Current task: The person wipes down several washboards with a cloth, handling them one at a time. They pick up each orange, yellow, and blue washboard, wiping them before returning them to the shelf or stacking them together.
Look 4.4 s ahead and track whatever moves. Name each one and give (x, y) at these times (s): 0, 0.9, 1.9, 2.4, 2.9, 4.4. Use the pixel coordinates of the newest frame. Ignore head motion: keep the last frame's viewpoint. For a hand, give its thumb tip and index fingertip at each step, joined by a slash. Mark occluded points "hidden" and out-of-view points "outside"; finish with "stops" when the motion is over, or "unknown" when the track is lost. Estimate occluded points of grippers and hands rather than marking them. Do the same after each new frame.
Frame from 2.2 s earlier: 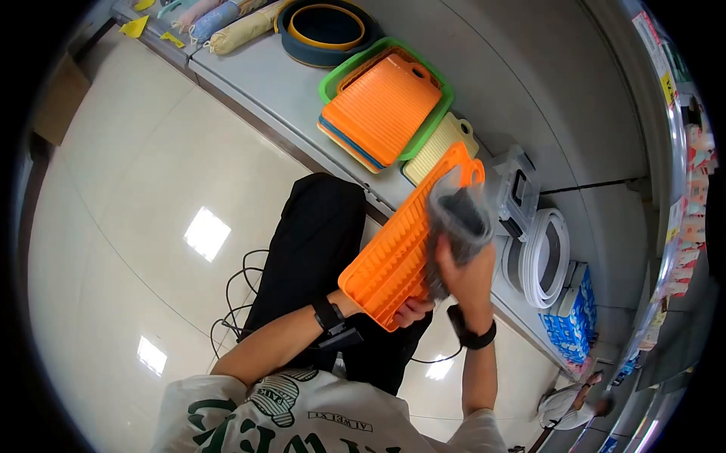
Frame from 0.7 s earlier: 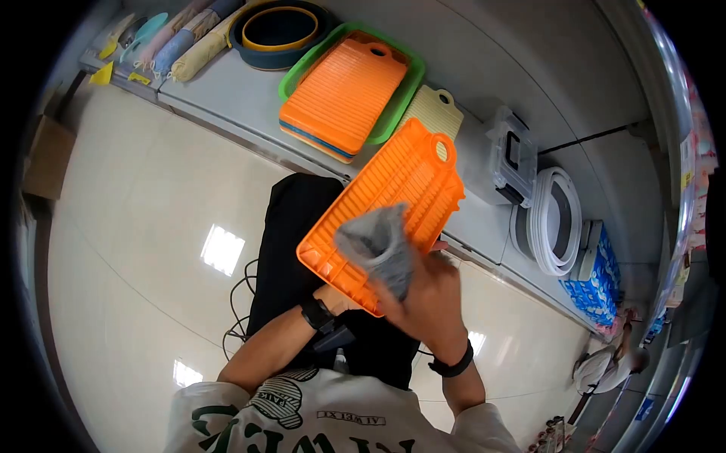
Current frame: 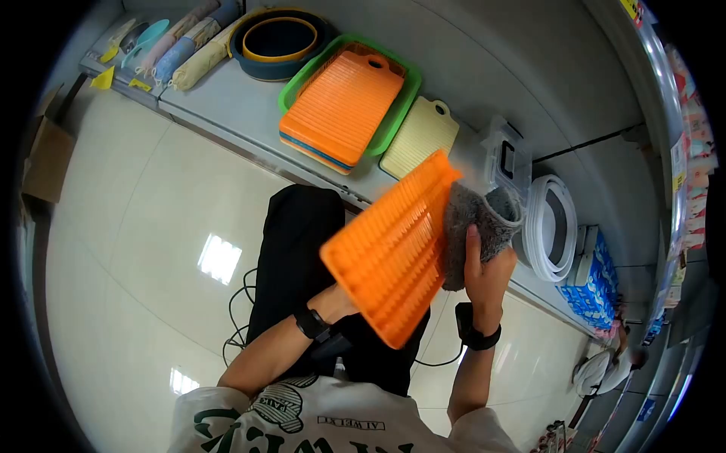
orange washboard: (395, 247) (408, 246) (428, 246) (409, 248) (373, 182) (343, 89)
gray cloth: (476, 226) (441, 221) (475, 217) (470, 250) (500, 250) (451, 216)
left hand: (365, 248)/(401, 237) (380, 222)/(413, 221) (416, 264)/(422, 239) (399, 247)/(408, 227) (362, 193)/(358, 151) (364, 118)/(382, 87)
right hand: (464, 230)/(466, 229) (432, 232)/(439, 230) (486, 237)/(488, 209) (477, 270)/(468, 253) (516, 259)/(526, 245) (448, 223)/(462, 216)

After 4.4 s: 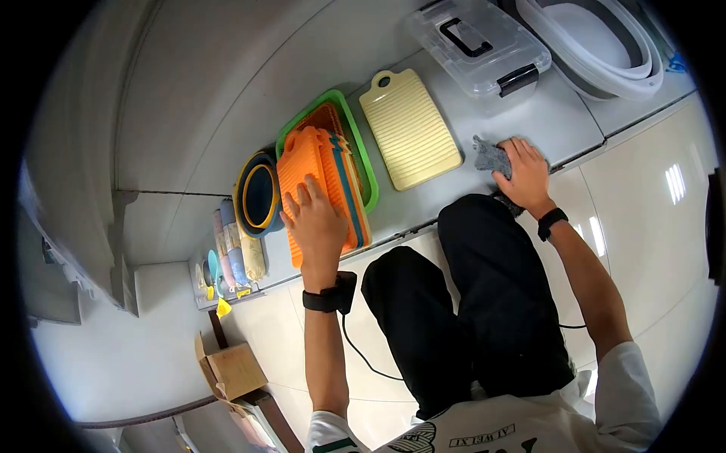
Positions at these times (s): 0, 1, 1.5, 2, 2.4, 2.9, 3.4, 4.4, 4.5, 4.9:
gray cloth: (492, 159) (492, 158) (494, 167) (495, 170) (458, 131) (451, 155) (451, 177) (447, 177) (419, 171) (393, 231)
pale yellow washboard: (410, 128) (410, 128) (410, 128) (410, 128) (410, 128) (410, 128) (410, 128) (428, 155) (419, 153) (382, 141)
left hand: (325, 205)/(303, 176) (322, 189)/(310, 166) (323, 184)/(313, 163) (321, 185)/(307, 161) (320, 188)/(305, 163) (363, 217)/(358, 200) (423, 201)/(393, 186) (434, 202)/(432, 175) (422, 207)/(419, 175) (328, 221)/(365, 191)
right hand: (497, 168)/(501, 146) (498, 166)/(501, 143) (499, 169)/(499, 145) (498, 167)/(498, 140) (450, 101)/(454, 103) (443, 125)/(454, 138) (436, 153)/(450, 168) (432, 169)/(439, 151) (422, 193)/(425, 163) (407, 291)/(370, 248)

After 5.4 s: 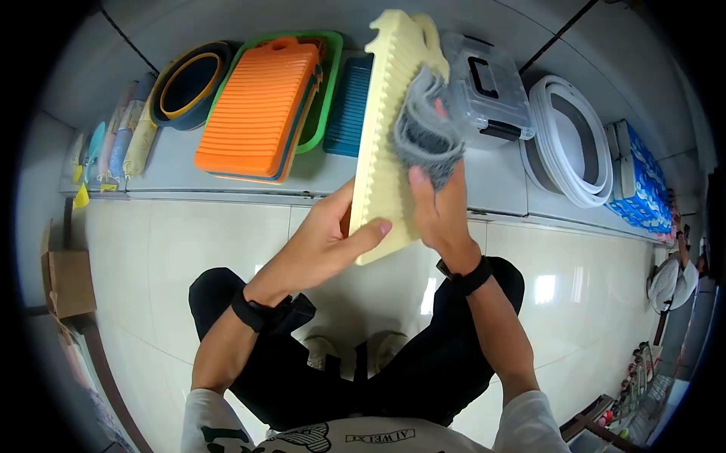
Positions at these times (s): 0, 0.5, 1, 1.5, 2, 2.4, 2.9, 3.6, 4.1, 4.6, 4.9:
gray cloth: (428, 128) (378, 148) (505, 113) (470, 192) (355, 205) (353, 215) (352, 227) (390, 174) (416, 163) (402, 188) (444, 196)
pale yellow washboard: (392, 138) (381, 181) (397, 199) (389, 127) (336, 121) (381, 132) (395, 167) (386, 213) (399, 196) (373, 161) (379, 173)
left hand: (386, 221)/(389, 177) (351, 242)/(363, 208) (339, 278)/(358, 228) (357, 184)/(360, 185) (283, 158)/(332, 143) (296, 166)/(355, 163) (345, 212)/(372, 198) (419, 280)/(391, 214) (425, 281)/(389, 172) (354, 220)/(367, 157) (355, 235)/(408, 192)
right hand: (408, 167)/(435, 109) (356, 217)/(364, 140) (479, 126)/(475, 106) (487, 143)/(447, 130) (401, 224)/(357, 197) (359, 240)/(377, 189) (335, 255)/(377, 166) (394, 177)/(413, 127) (411, 161)/(445, 114) (409, 178)/(431, 126) (456, 150)/(436, 134)

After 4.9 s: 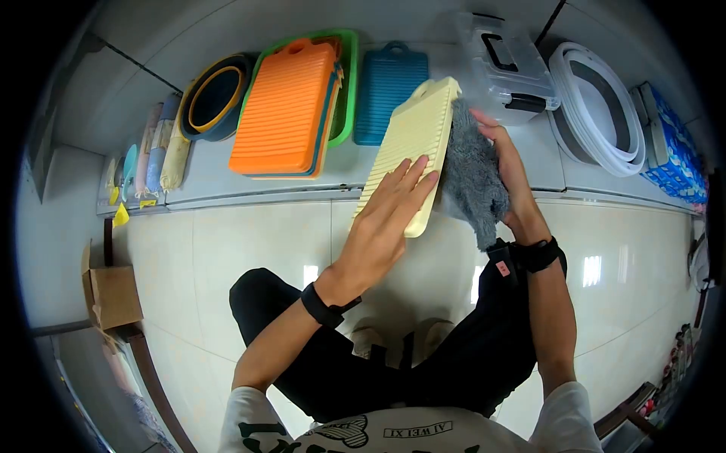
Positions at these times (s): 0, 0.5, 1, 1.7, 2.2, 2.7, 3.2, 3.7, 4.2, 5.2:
gray cloth: (474, 172) (467, 198) (477, 191) (463, 195) (467, 192) (466, 194) (514, 220) (517, 225) (495, 225) (502, 132)
pale yellow washboard: (408, 156) (420, 146) (428, 145) (425, 156) (432, 150) (442, 149) (482, 174) (469, 184) (443, 201) (391, 119)
blue washboard: (386, 92) (386, 92) (386, 92) (386, 92) (403, 85) (415, 83) (423, 86) (435, 61) (443, 58) (371, 183)
left hand: (390, 219)/(436, 171) (405, 215)/(442, 188) (375, 191)/(368, 178) (371, 160)/(363, 145) (385, 136)/(369, 128) (393, 118)/(389, 118) (430, 136)/(407, 96) (426, 78)/(419, 61) (407, 76)/(409, 52) (355, 236)/(349, 226)
right hand: (479, 125)/(459, 112) (450, 144)/(445, 140) (458, 142)/(459, 135) (450, 152)/(452, 143) (462, 150)/(466, 143) (467, 151)/(478, 145) (512, 183)/(515, 169) (511, 179)/(499, 167) (475, 190)/(466, 182) (505, 105)/(508, 94)

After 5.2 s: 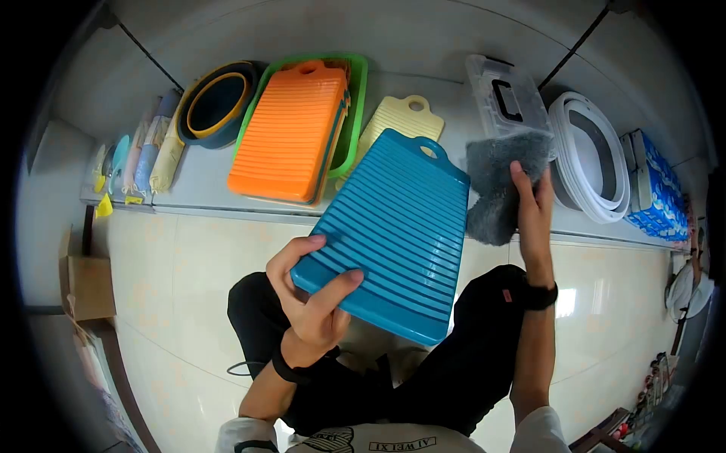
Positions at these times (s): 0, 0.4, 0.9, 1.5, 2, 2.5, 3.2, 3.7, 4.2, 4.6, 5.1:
gray cloth: (501, 185) (462, 330) (476, 320) (496, 283) (502, 261) (516, 258) (488, 187) (488, 187) (488, 187) hidden hidden
blue washboard: (388, 236) (451, 279) (484, 295) (485, 286) (462, 317) (474, 331) (413, 280) (383, 271) (360, 305) (390, 269) (383, 267)
left hand: (360, 277)/(360, 271) (401, 324)/(402, 317) (410, 313)/(425, 289) (400, 279)/(416, 276) (418, 330)/(420, 293) (433, 343)/(441, 311) (352, 307)/(369, 283) (331, 284)/(349, 273) (291, 292)/(320, 282) (347, 270)/(371, 267) (348, 259)/(366, 249)
right hand: (511, 163)/(513, 150) (444, 397)/(427, 329) (434, 363)/(452, 312) (471, 278)/(490, 246) (472, 269)/(492, 226) (494, 270)/(499, 231) (519, 195)/(527, 181) (503, 227)/(503, 199) (483, 232)/(482, 201) (482, 225)/(471, 208) (459, 244)/(450, 262)

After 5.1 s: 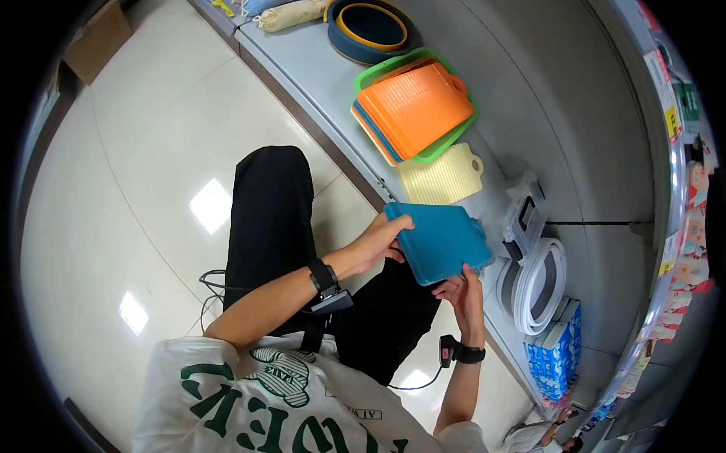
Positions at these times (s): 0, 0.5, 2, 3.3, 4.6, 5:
orange washboard: (416, 110) (416, 110) (427, 101) (500, 173) (482, 178) (475, 181)
blue washboard: (440, 240) (423, 271) (416, 262) (443, 248) stops
stack of colored washboards: (408, 117) (408, 117) (417, 114) (485, 186) (466, 188) (469, 193)
left hand: (415, 219)/(418, 221) (419, 256)/(412, 243) (409, 251)/(398, 234) (420, 221)/(409, 198) (416, 208)/(426, 172) (431, 215)/(433, 178)
right hand: (467, 262)/(445, 270) (439, 184)/(452, 173) (435, 117)/(418, 118) (503, 204)/(491, 192) (493, 211)/(479, 202) (488, 204)/(480, 203)

